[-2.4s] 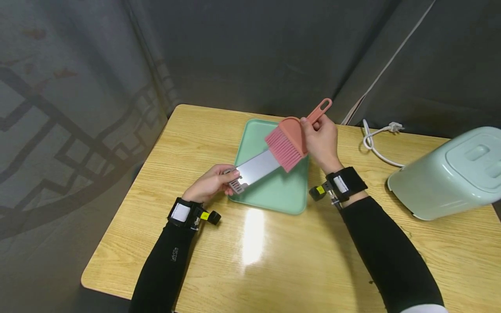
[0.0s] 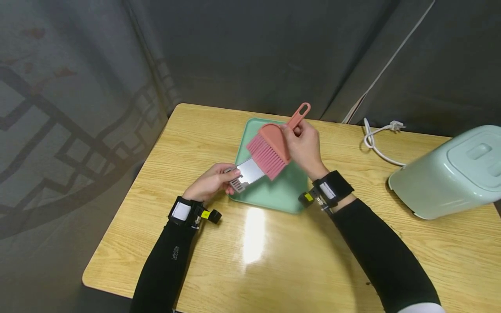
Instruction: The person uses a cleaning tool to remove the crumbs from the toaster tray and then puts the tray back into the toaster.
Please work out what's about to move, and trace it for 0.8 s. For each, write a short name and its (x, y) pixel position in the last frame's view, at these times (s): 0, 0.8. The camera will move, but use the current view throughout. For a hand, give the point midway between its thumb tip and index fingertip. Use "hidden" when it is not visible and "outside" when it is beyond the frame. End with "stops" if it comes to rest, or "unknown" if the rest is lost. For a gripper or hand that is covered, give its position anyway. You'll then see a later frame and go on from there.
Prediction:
pink hand brush: (275, 143) (295, 135)
right hand: (288, 125) (310, 118)

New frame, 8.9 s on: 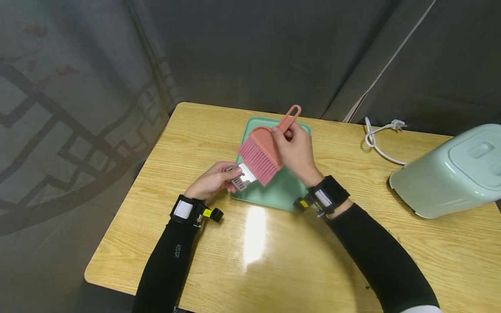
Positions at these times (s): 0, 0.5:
pink hand brush: (267, 146) (280, 140)
metal toaster crumb tray: (247, 175) (255, 168)
right hand: (277, 128) (294, 122)

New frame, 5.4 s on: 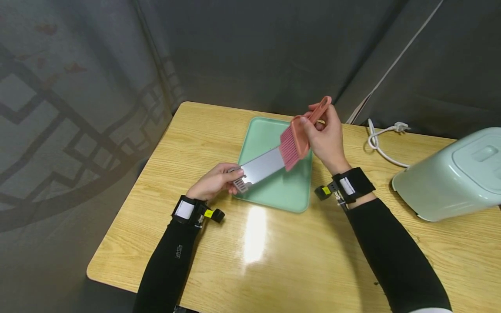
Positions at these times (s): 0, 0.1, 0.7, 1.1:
right hand: (311, 111) (311, 111) (317, 113) (322, 114)

